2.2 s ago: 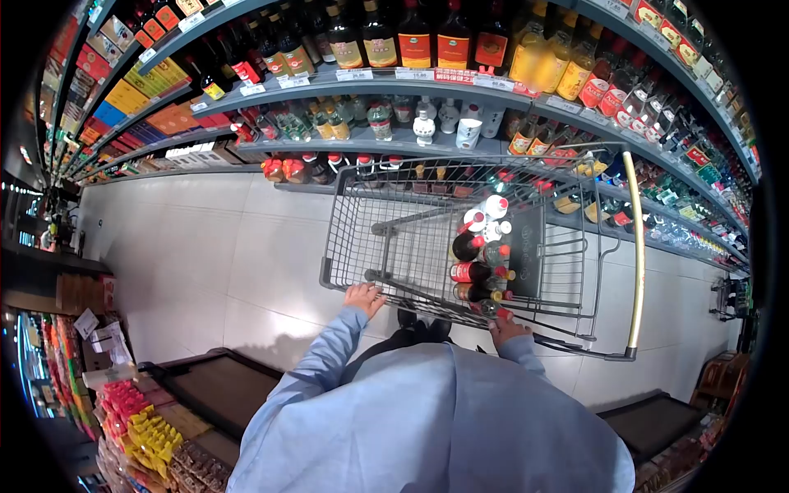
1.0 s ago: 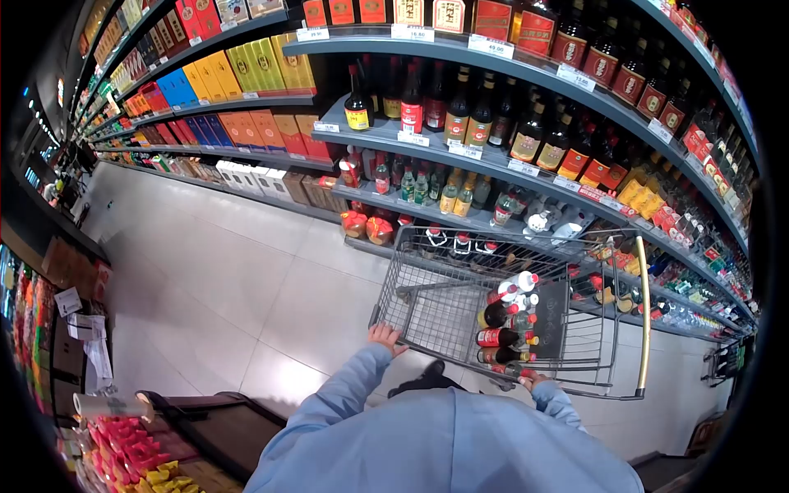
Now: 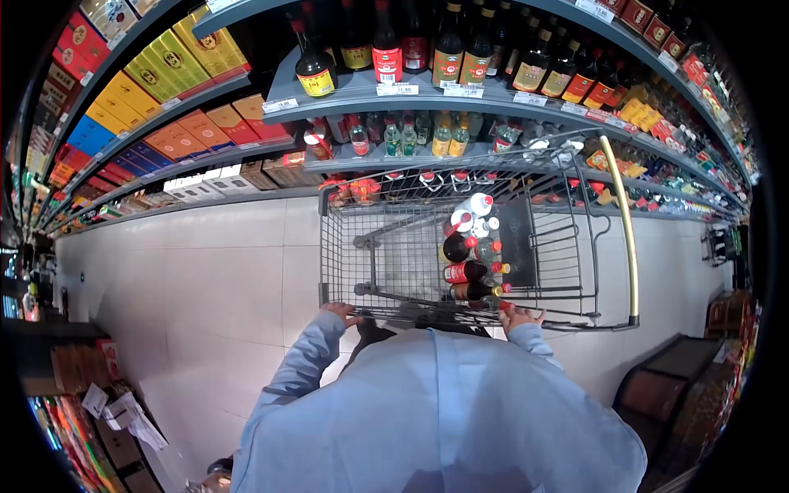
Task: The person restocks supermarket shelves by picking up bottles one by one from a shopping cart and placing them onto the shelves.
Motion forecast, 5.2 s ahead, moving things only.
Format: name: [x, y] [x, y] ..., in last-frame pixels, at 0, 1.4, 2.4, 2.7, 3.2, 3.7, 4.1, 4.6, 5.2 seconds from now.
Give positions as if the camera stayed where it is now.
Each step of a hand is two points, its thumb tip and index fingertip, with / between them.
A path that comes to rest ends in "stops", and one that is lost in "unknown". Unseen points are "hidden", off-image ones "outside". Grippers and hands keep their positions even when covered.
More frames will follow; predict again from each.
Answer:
wire shopping cart with yellow handle: [475, 240] [415, 241] stops
white bottle with red label and ribbon: [459, 223] [412, 225] [370, 218] [357, 213] [332, 145] [330, 140] [334, 140] stops
dark bottle with yellow label and red cap: [457, 248] [457, 248] [457, 248] [457, 248] [457, 248] [457, 248] [457, 248] [457, 248] [429, 259]
left hand: [361, 321]/[354, 311] [362, 235]/[361, 225] [336, 207]/[350, 206] [322, 207]/[331, 202] [313, 145]/[319, 146] [326, 146]/[329, 141] [322, 156]/[323, 146] [324, 147]/[324, 142] [336, 282]/[341, 278]
right hand: [502, 314]/[508, 308] [410, 220]/[419, 211] [384, 182]/[389, 183] [366, 172]/[374, 176] [321, 122]/[330, 122] [319, 131]/[320, 126] [329, 133]/[331, 124] [326, 129]/[330, 122] [409, 248]/[413, 228]

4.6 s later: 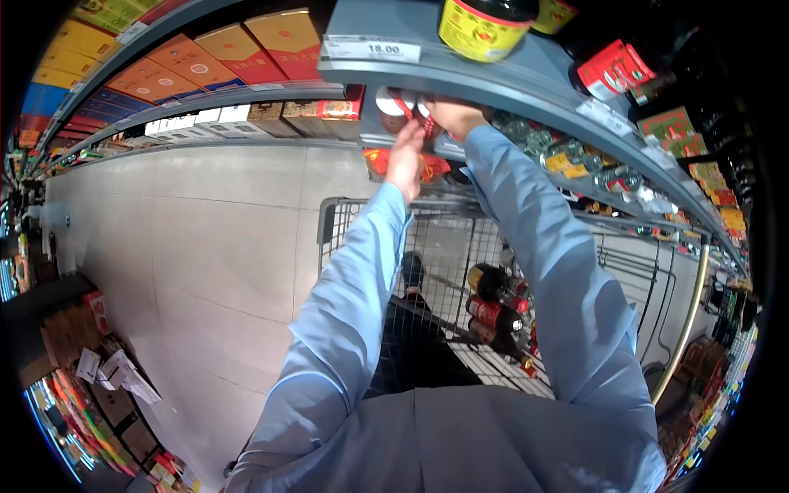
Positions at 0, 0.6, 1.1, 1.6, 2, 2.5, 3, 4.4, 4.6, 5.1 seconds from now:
dark bottle with yellow label and red cap: [489, 281] [493, 283] [489, 271] [488, 283] [522, 294] [603, 104] [571, 39] [551, 33] [549, 36] [547, 43]
left hand: [419, 134]/[415, 120] [417, 365]/[423, 356] [440, 361]/[446, 353] [436, 337]/[442, 325] [498, 312]/[517, 310] [601, 76]/[613, 90] [558, 26]/[590, 39] [500, 1]/outside outside [508, 6]/outside
right hand: [423, 97]/[429, 86] [515, 325]/[528, 304] [498, 295]/[510, 286] [504, 310]/[510, 306] [621, 395]/[623, 387] unknown

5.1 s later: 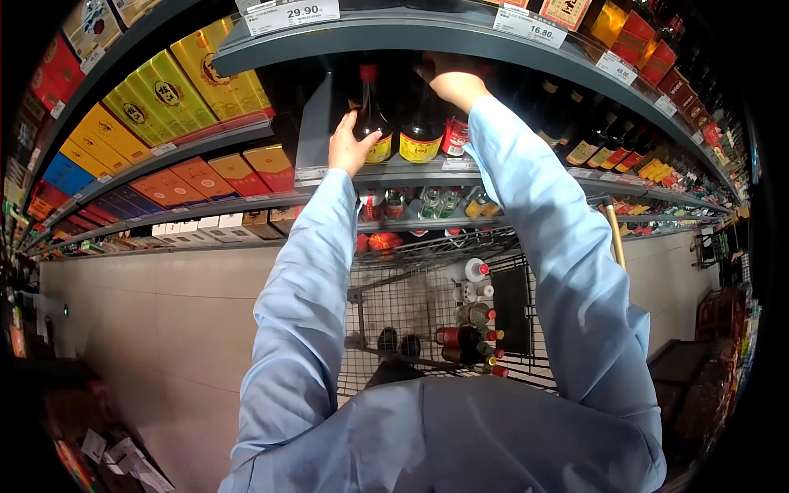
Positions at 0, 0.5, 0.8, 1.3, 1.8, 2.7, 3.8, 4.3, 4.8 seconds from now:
wire shopping cart with yellow handle: [456, 314] [456, 314] [456, 314] [456, 314] [456, 314] [456, 314] [456, 314] [456, 314] [478, 314]
left hand: [377, 133]/[351, 110] [376, 136]/[352, 111] [375, 135]/[352, 112] [373, 136]/[352, 114] [373, 137]/[352, 114] [374, 137]/[351, 111] [373, 137]/[343, 112] [389, 362]/[389, 350] [353, 368]/[337, 358]

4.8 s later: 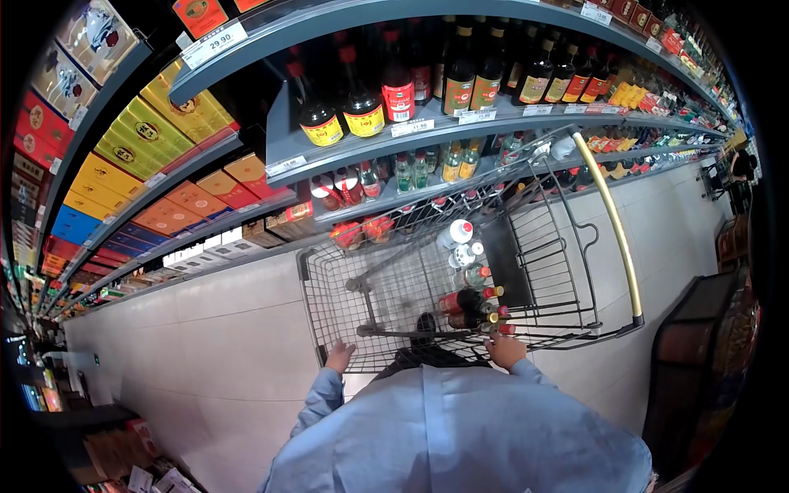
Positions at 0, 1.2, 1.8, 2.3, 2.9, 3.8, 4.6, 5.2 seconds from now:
wire shopping cart with yellow handle: [469, 271] [486, 291] [533, 266] [551, 257] [540, 246] stops
dark bottle with red label and red cap: [462, 301] [462, 301] [462, 301] [462, 301] [539, 276] [524, 274] [492, 252] [439, 96]
left hand: [355, 345]/[341, 339] [349, 341]/[342, 334] [406, 328]/[394, 324] [432, 320]/[419, 313] [506, 292]/[503, 279] [504, 311]/[504, 248] [497, 302]/[477, 258] [454, 114]/[416, 107]
right hand: [487, 343]/[495, 343] [516, 344]/[523, 341] [565, 313]/[569, 311] [578, 298]/[582, 293] [555, 267]/[562, 257] [578, 252]/[579, 246] [507, 177]/[521, 191] [450, 82]/[464, 75]

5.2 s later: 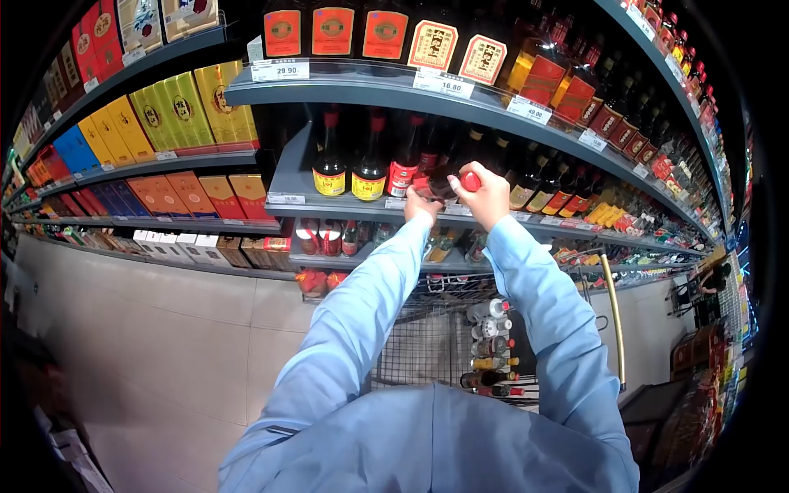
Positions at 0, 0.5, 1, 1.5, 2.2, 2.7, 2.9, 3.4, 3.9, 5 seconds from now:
wire shopping cart with yellow handle: [487, 339] [487, 339] [487, 339] [487, 339] [489, 337] [501, 335] [507, 334] [520, 333] [528, 331] [539, 331]
left hand: [445, 203]/[415, 187] [442, 196]/[419, 189] [428, 203]/[414, 191] [391, 299]/[393, 289] [392, 344]/[373, 338] [414, 362]/[395, 349] [425, 361]/[405, 350] [438, 356]/[423, 349] [451, 347]/[444, 347] [513, 339]/[502, 328]
right hand: [451, 178]/[464, 175] [439, 160]/[454, 156] [437, 138]/[446, 121] [458, 222]/[461, 211] [489, 390]/[495, 396] [503, 391]/[508, 396] [513, 390]/[516, 391] [507, 385]/[509, 387] [516, 382]/[518, 383] [527, 368]/[525, 365]

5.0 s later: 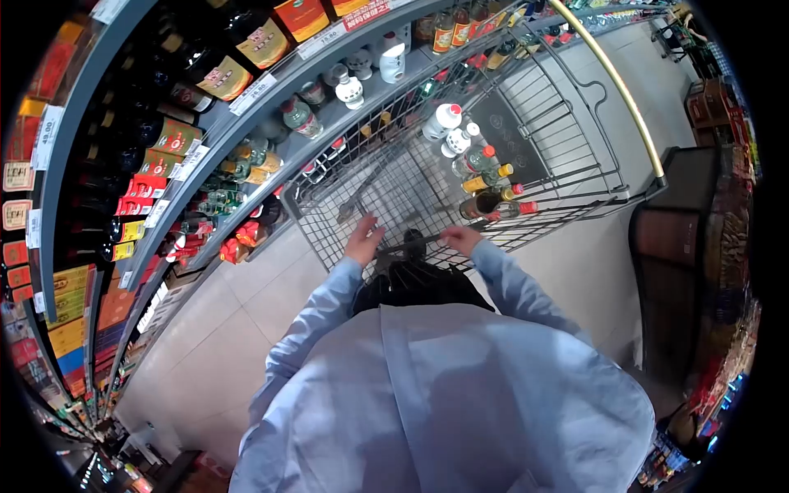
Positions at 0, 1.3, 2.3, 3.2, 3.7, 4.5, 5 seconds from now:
dark bottle with olive label and gold cap: [483, 205] [405, 167] [230, 96] [213, 87] [205, 91] [197, 96] [191, 106]
left hand: [382, 229]/[370, 214] [383, 253]/[347, 194] [186, 167]/[144, 151] [184, 144]/[155, 139] [206, 152]/[186, 140] [219, 156]/[195, 134] [328, 255]/[305, 235]
right hand: [444, 241]/[441, 235] [405, 90]/[396, 103] [114, 181]/[115, 172] [137, 108]/[144, 96] [140, 96]/[142, 67] [134, 96]/[135, 64] [436, 209]/[440, 199]

